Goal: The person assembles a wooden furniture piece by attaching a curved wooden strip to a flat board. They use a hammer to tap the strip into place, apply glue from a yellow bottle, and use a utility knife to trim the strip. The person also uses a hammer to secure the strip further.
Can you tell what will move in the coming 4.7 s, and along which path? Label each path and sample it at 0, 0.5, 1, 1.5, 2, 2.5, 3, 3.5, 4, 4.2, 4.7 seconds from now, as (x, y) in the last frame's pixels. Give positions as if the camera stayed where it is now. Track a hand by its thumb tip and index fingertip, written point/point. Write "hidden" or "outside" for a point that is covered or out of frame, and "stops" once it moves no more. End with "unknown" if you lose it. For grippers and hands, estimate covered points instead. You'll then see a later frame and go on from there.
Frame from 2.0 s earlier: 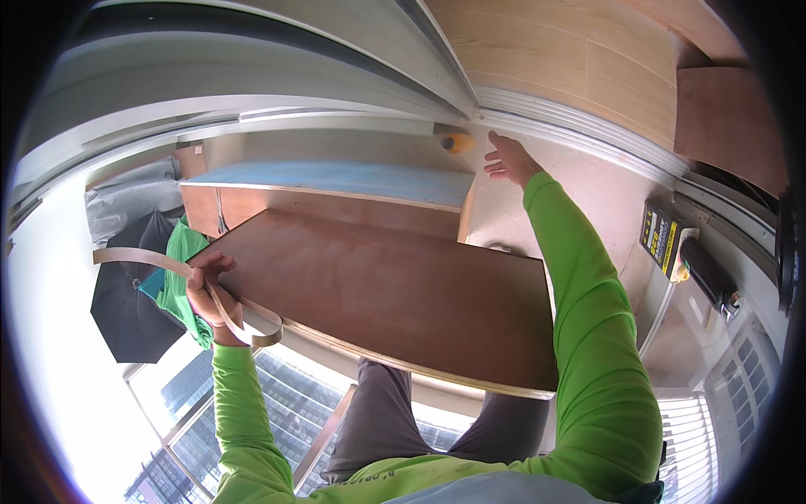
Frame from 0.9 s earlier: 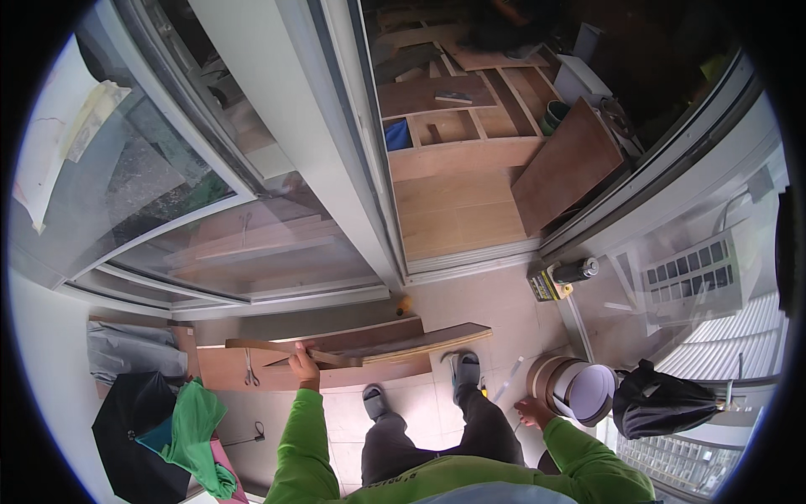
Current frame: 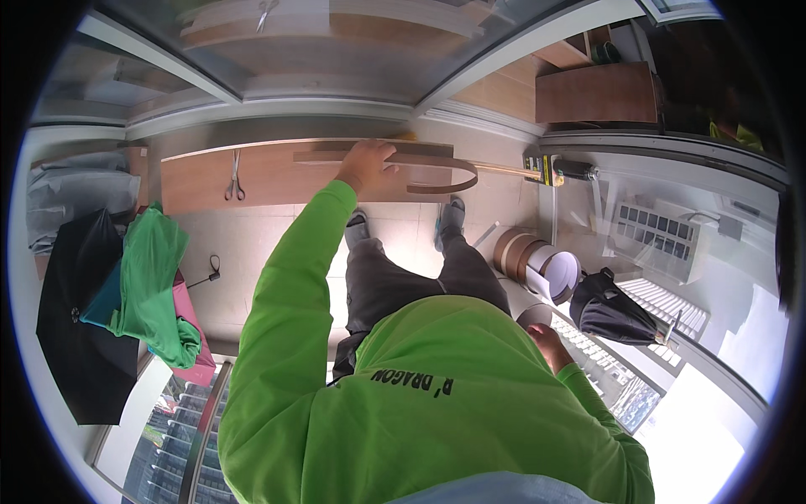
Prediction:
dark brown plywood board: (422, 163) (428, 153) (423, 156) (415, 155) (402, 160) (408, 160) (420, 161) (422, 160) (423, 159) (418, 160) (414, 160)
left hand: (392, 168)/(389, 152) (391, 162)/(388, 149) (377, 161)/(377, 147) (363, 159)/(362, 147) (324, 165)/(319, 151) (312, 169)/(311, 154) (328, 169)/(328, 155) (329, 166)/(328, 154) (327, 168)/(324, 154) (317, 168)/(314, 154) (306, 170)/(303, 145)
right hand: (525, 329)/(525, 327) (499, 369)/(498, 364) (506, 360)/(503, 355) (512, 356)/(508, 353) (499, 343)/(498, 340) (494, 335)/(496, 329) (477, 347)/(477, 343) (471, 349)/(472, 346) (468, 348)/(469, 345) (467, 348)/(468, 346) (467, 338)/(467, 336)

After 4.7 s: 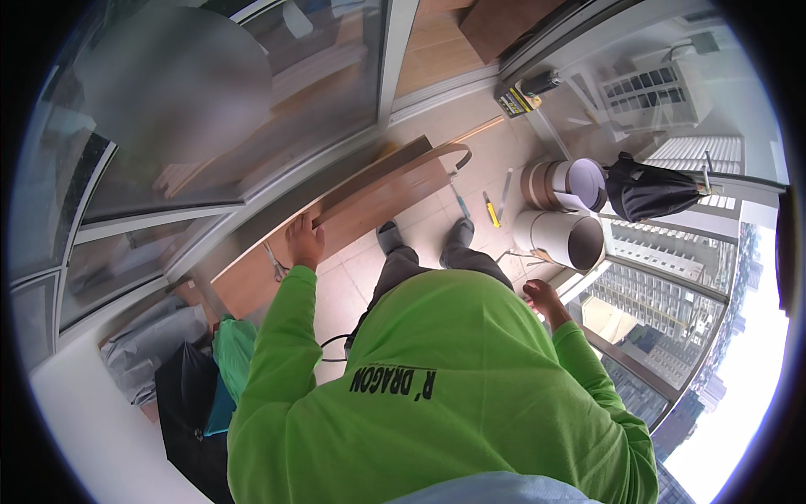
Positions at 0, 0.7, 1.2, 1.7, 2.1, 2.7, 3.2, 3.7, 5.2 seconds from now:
dark brown plywood board: (397, 169) (398, 168) (400, 167) (401, 165) (404, 165) (411, 164) (416, 162) (430, 149) (417, 159)
left hand: (322, 227)/(308, 211) (343, 218)/(332, 200) (357, 204)/(349, 188) (360, 203)/(353, 188) (365, 204)/(356, 186) (381, 199)/(368, 178) (378, 199)/(363, 176) (378, 191)/(364, 170) (396, 183)/(390, 168)
right hand: (524, 286)/(526, 284) (524, 296)/(525, 293) (525, 299)/(526, 297) (526, 298)/(527, 297) (532, 287)/(532, 296) (531, 251)/(533, 259) (509, 160)/(506, 135) (499, 153)/(491, 123) (481, 175)/(477, 156)

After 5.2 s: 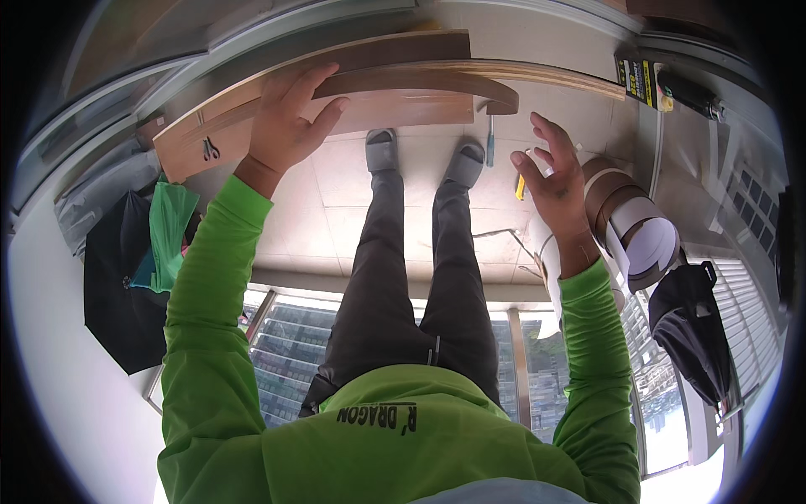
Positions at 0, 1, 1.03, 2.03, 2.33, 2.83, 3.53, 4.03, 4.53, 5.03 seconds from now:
dark brown plywood board: (403, 67) (341, 85) (341, 85) (369, 94) (402, 75) (433, 72) (397, 75) (366, 85) (359, 87) (355, 85)
wood-grain edge banding strip: (371, 79) (359, 87) (359, 86) (373, 82) (407, 99) (438, 93) (398, 97) (367, 111) (357, 119) (347, 110)
left hand: (338, 99)/(332, 69) (330, 102)/(313, 81) (329, 101)/(312, 79) (339, 100)/(317, 83) (325, 113)/(307, 96) (316, 113)/(300, 95) (332, 119)/(324, 93) (321, 128)/(302, 106) (327, 134)/(309, 114) (343, 128)/(328, 105)
right hand: (515, 157)/(531, 120) (613, 113)/(610, 76) (615, 109)/(611, 69) (677, 166)/(681, 150) (670, 177)/(677, 175) (666, 143)/(667, 147) (660, 133)/(659, 127) (691, 158)/(682, 144) (673, 176)/(604, 127) (638, 183)/(597, 120)

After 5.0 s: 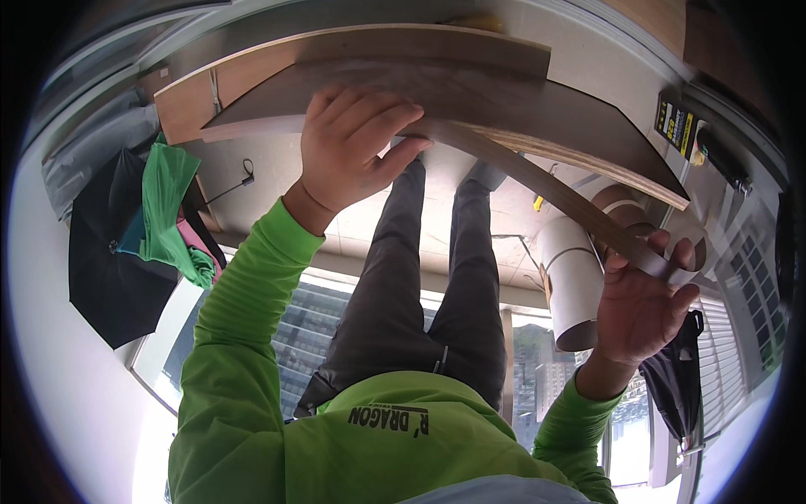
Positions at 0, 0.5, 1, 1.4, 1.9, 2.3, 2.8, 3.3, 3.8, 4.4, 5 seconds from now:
dark brown plywood board: (447, 94) (431, 94) (423, 92) (423, 88) (422, 86) (426, 89) (416, 92) (417, 94) (434, 99) (437, 98) (431, 95)
wood-grain edge banding strip: (447, 134) (437, 137) (428, 136) (424, 130) (418, 134) (421, 142) (419, 138) (420, 138) (431, 141) stops
left hand: (418, 140)/(412, 112) (421, 152)/(402, 119) (424, 151)/(404, 117) (426, 149)/(403, 113) (423, 157)/(400, 110) (416, 155)/(398, 113) (390, 144)/(389, 119) (389, 144)/(389, 122) (383, 145)/(383, 123) stops
right hand: (694, 299)/(685, 235) (540, 184)/(550, 176) (519, 216)/(523, 215) (531, 204)/(534, 204) (534, 222)/(538, 216) (554, 194)/(559, 205) (554, 178)/(559, 192) (554, 175)/(558, 169) (548, 171)/(550, 170) (543, 166)/(548, 168) (541, 159)/(544, 165)

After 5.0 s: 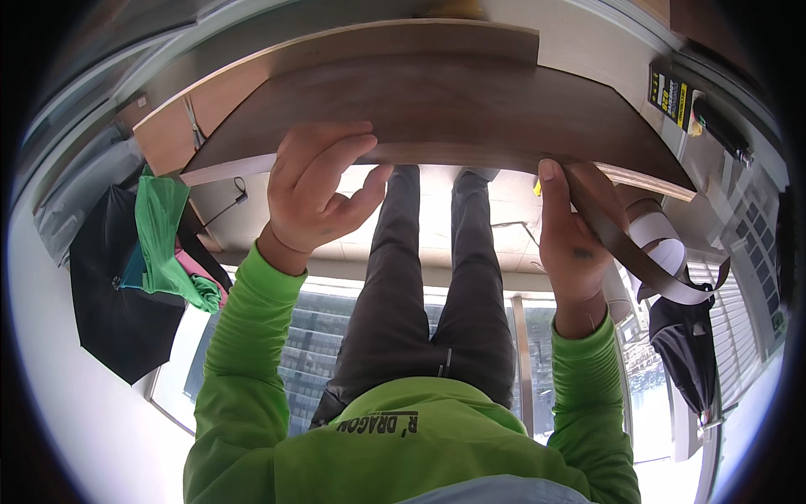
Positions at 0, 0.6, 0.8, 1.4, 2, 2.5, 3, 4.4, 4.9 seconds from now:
dark brown plywood board: (422, 103) (386, 100) (397, 102) (483, 86) (488, 98) (496, 98) (499, 94) (579, 102) (576, 105)
wood-grain edge banding strip: (426, 154) (385, 148) (395, 148) (524, 158) (513, 166) (513, 161) (512, 158) (611, 161) (603, 168)
left hand: (379, 164)/(370, 142) (304, 152)/(296, 143) (332, 149)/(323, 135) (507, 169)/(514, 142) (499, 178)/(506, 152) (499, 172)/(507, 150) (497, 170)/(504, 147) (598, 163)/(605, 153) (595, 172)/(603, 160)
right hand: (548, 165)/(552, 171) (561, 164)/(560, 167) (558, 167)/(561, 169) (584, 183)/(588, 179) (668, 203)/(660, 206) (659, 191)/(657, 194) (655, 186)/(652, 190) (710, 214)/(711, 214) (704, 206)/(704, 214)

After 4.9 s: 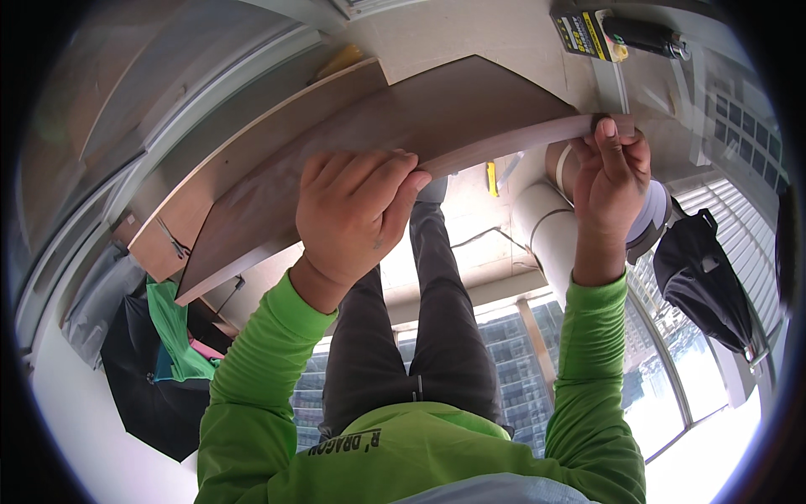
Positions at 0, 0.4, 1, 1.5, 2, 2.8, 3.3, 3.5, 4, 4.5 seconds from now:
dark brown plywood board: (353, 132) (368, 133) (364, 131) (363, 128) (369, 123) (404, 103) (397, 115) (411, 107) (426, 119) (337, 87)
wood-grain edge banding strip: (426, 168) (423, 171) (422, 166) (418, 164) (411, 154) (430, 103) (426, 104) (447, 89) (429, 76) (314, 19)
left hand: (415, 177)/(410, 163) (417, 177)/(406, 166) (410, 174)/(404, 162) (406, 168)/(403, 157) (402, 160)/(396, 149) (435, 121)/(415, 109) (434, 113)/(427, 98) (441, 105)/(435, 81) (426, 109)/(413, 68) (280, 155)/(253, 132)
right hand: (608, 128)/(612, 137) (601, 124)/(601, 137) (597, 115)/(597, 127) (594, 109)/(574, 107) (523, 107)/(531, 85) (546, 80)/(526, 67) (555, 75)/(517, 65) (548, 66)/(518, 57) (471, 196)/(467, 200) (474, 200)/(473, 206)

